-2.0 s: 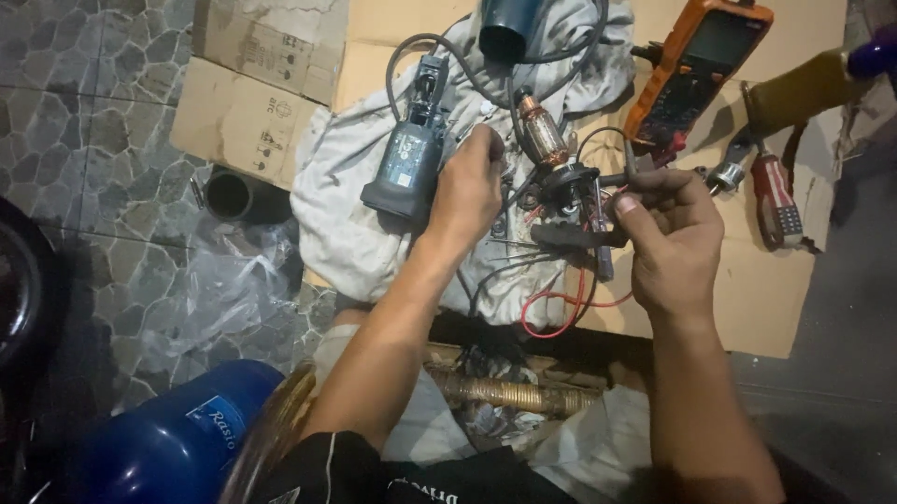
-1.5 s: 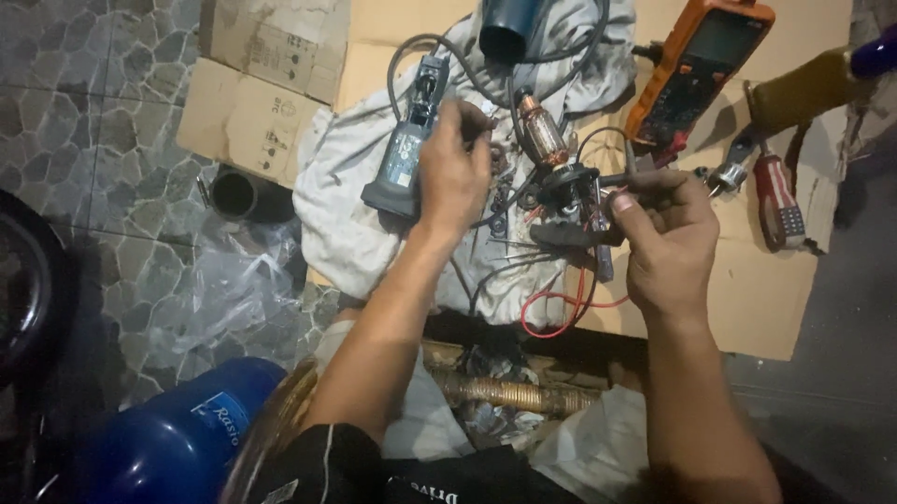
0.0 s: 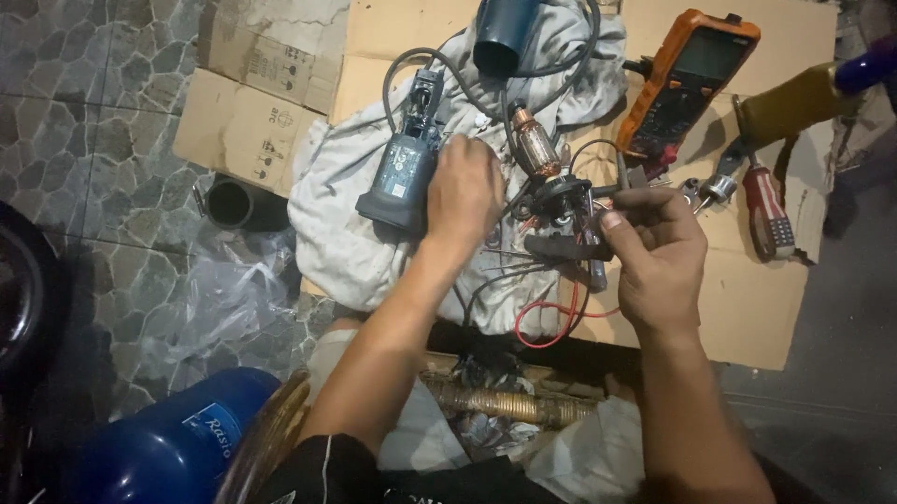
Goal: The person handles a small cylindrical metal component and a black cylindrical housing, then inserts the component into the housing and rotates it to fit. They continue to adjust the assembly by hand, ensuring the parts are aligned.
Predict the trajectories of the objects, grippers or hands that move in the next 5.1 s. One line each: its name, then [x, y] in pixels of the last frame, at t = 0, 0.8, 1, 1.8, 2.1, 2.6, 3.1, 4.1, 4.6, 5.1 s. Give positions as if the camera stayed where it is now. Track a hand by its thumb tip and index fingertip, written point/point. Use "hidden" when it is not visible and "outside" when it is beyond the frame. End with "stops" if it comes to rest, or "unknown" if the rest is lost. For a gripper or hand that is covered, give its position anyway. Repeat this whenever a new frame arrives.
left hand: [492, 163]/[485, 160] [495, 124]/[494, 112] [497, 124]/[491, 107] [499, 137]/[495, 128] [482, 148]/[474, 134] [478, 155]/[486, 143] [469, 246]/[472, 237] [460, 229]/[467, 220] [470, 207]/[467, 200] [467, 227]/[469, 217]
right hand: [609, 219]/[622, 202] [600, 212]/[611, 198] [608, 207]/[619, 191] [575, 216]/[581, 199] [590, 195]/[599, 178] [593, 217]/[607, 203] [607, 227]/[618, 206] [623, 226]/[634, 208] [618, 225]/[627, 207] [610, 226]/[619, 208]

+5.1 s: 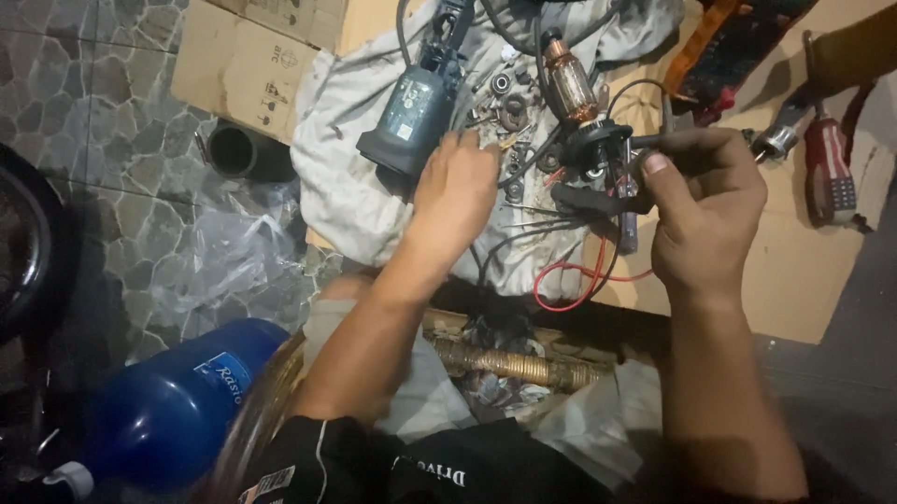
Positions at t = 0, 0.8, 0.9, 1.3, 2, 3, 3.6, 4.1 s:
left hand: [482, 171]/[485, 160] [485, 96]/[494, 61] [482, 119]/[486, 101] [493, 122]/[493, 112] [487, 144]/[485, 115] [476, 143]/[488, 106] [500, 112]/[498, 95] [494, 120]/[494, 100]
right hand: [659, 166]/[671, 143] [648, 171]/[658, 149] [647, 174]/[658, 151] [651, 173]/[662, 151] [652, 176]/[661, 152] [653, 176]/[664, 151] [641, 176]/[643, 163] [635, 178]/[635, 163]

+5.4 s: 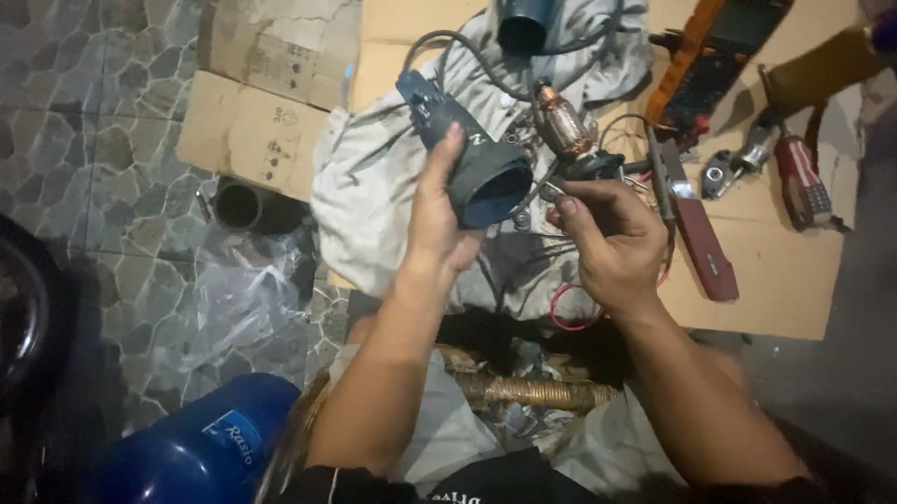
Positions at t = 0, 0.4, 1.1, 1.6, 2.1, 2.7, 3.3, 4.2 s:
dark blue-black grinder motor housing: [465, 157] [483, 162] [477, 156] [478, 155] [475, 155] [479, 153] [355, 122] [443, 145]
small silver screw: [554, 189] [569, 186] [573, 182] [575, 185] [572, 188] [578, 190] [437, 106] hidden
small silver screw: hidden hidden hidden hidden hidden hidden [488, 172] [549, 171]
left hand: [452, 134]/[469, 140] [480, 152]/[485, 148] [512, 170]/[479, 160] [521, 171]/[481, 154] [513, 167]/[479, 154] [533, 177]/[476, 145] [337, 120]/[360, 100] [422, 134]/[441, 129]
right hand: [561, 201]/[562, 188] [581, 195]/[583, 183] [590, 188]/[572, 196] [607, 178]/[577, 189] [577, 196]/[566, 190] [600, 179]/[580, 219] [496, 204]/[493, 179] [572, 201]/[557, 168]

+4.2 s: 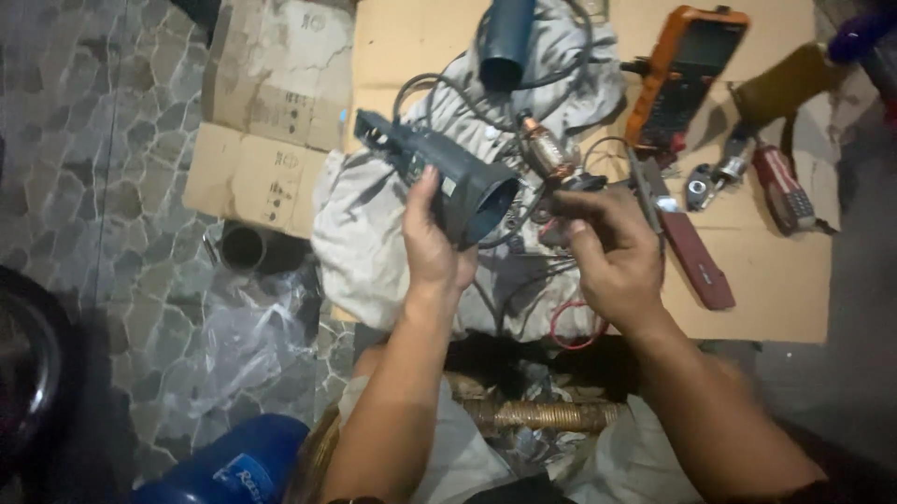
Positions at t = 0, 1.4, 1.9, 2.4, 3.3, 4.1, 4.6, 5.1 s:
dark blue-black grinder motor housing: [448, 179] [475, 185] [479, 185] [476, 187] [452, 172] [399, 167] [399, 171] [410, 178]
small silver screw: [548, 199] [566, 199] [572, 205] [571, 203] [546, 197] hidden hidden hidden
left hand: [429, 169]/[446, 164] [497, 182]/[466, 165] [514, 186]/[472, 162] [513, 191]/[467, 166] [472, 165]/[452, 152] [387, 172]/[391, 163] [389, 160]/[395, 160] [370, 162]/[391, 159]
right hand: [572, 226]/[556, 196] [577, 211]/[575, 205] [595, 196]/[571, 215] [588, 203]/[563, 221] [569, 208]/[552, 202] [507, 227]/[500, 193] [500, 211]/[507, 203] [495, 221]/[501, 211]

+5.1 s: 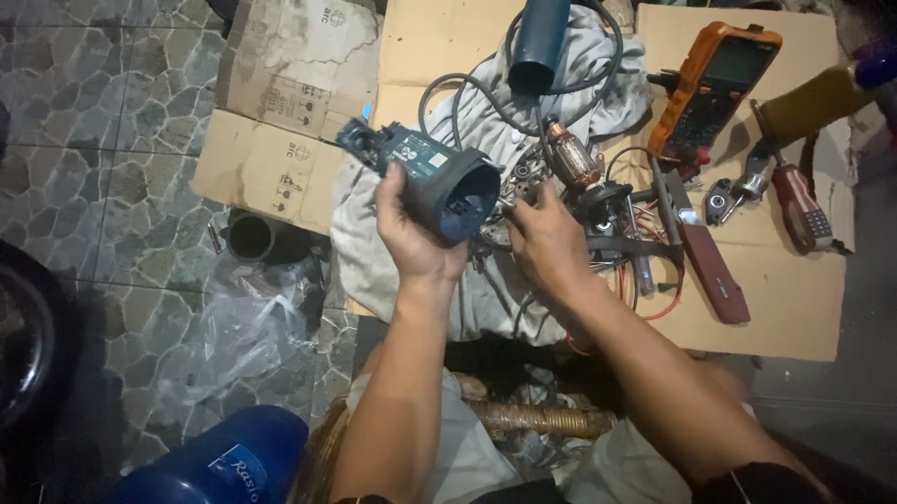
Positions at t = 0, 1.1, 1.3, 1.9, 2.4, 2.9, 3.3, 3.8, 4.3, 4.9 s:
dark blue-black grinder motor housing: [432, 179] [446, 167] [423, 166] [422, 170] [438, 186] [422, 188] [420, 174] [437, 176] [425, 179] [423, 179]
left hand: [393, 161]/[414, 159] [378, 163]/[422, 143] [351, 167]/[413, 148] [352, 170]/[429, 161] [372, 158]/[437, 154] [401, 165]/[459, 163] [388, 172]/[438, 154] [398, 157]/[429, 149] [400, 155]/[422, 152] [396, 148]/[423, 158]
right hand: [507, 225]/[514, 216] [520, 220]/[526, 211] [520, 220]/[524, 210] [522, 222]/[526, 212] [522, 223]/[526, 213] [523, 222]/[525, 212] [524, 223]/[525, 212] [560, 202]/[554, 190] [551, 218]/[539, 209] [561, 238]/[558, 222]

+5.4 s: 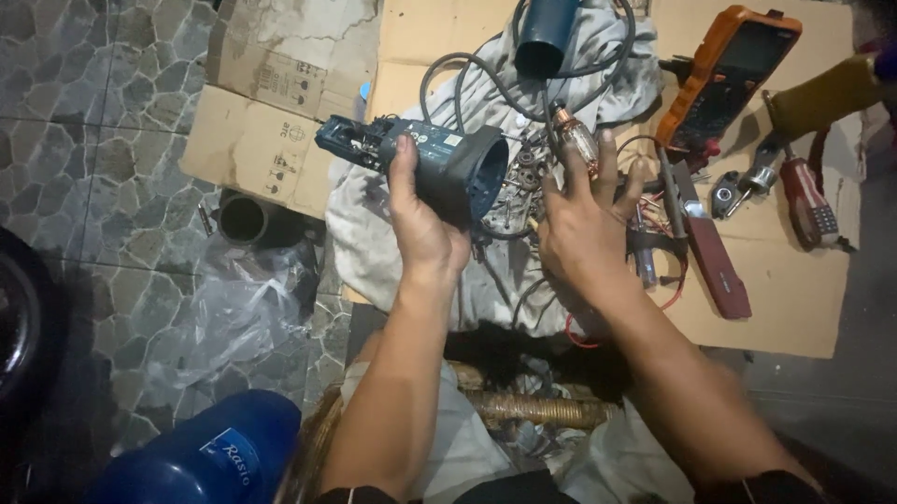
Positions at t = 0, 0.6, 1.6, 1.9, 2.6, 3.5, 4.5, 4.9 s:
dark blue-black grinder motor housing: [430, 162] [430, 162] [436, 162] [434, 163] [441, 165] [467, 170] [490, 162] [499, 158]
small silver screw: hidden hidden hidden hidden hidden [553, 212] [547, 184] [564, 191]
brown metal ring washer: [528, 179] [528, 179] [531, 209] [522, 214] [522, 214] [522, 214] hidden hidden
left hand: [404, 128]/[426, 134] [402, 128]/[425, 133] [407, 134]/[430, 138] [406, 129]/[427, 135] [413, 132]/[435, 127] [416, 141]/[442, 138] [442, 146]/[482, 133] [459, 145]/[506, 140]
right hand: [554, 219]/[547, 185] [555, 220]/[551, 204] [549, 216]/[542, 195] [547, 212]/[544, 193] [543, 207]/[551, 201] [559, 223]/[562, 201] [574, 201]/[572, 200] [598, 190]/[581, 218]

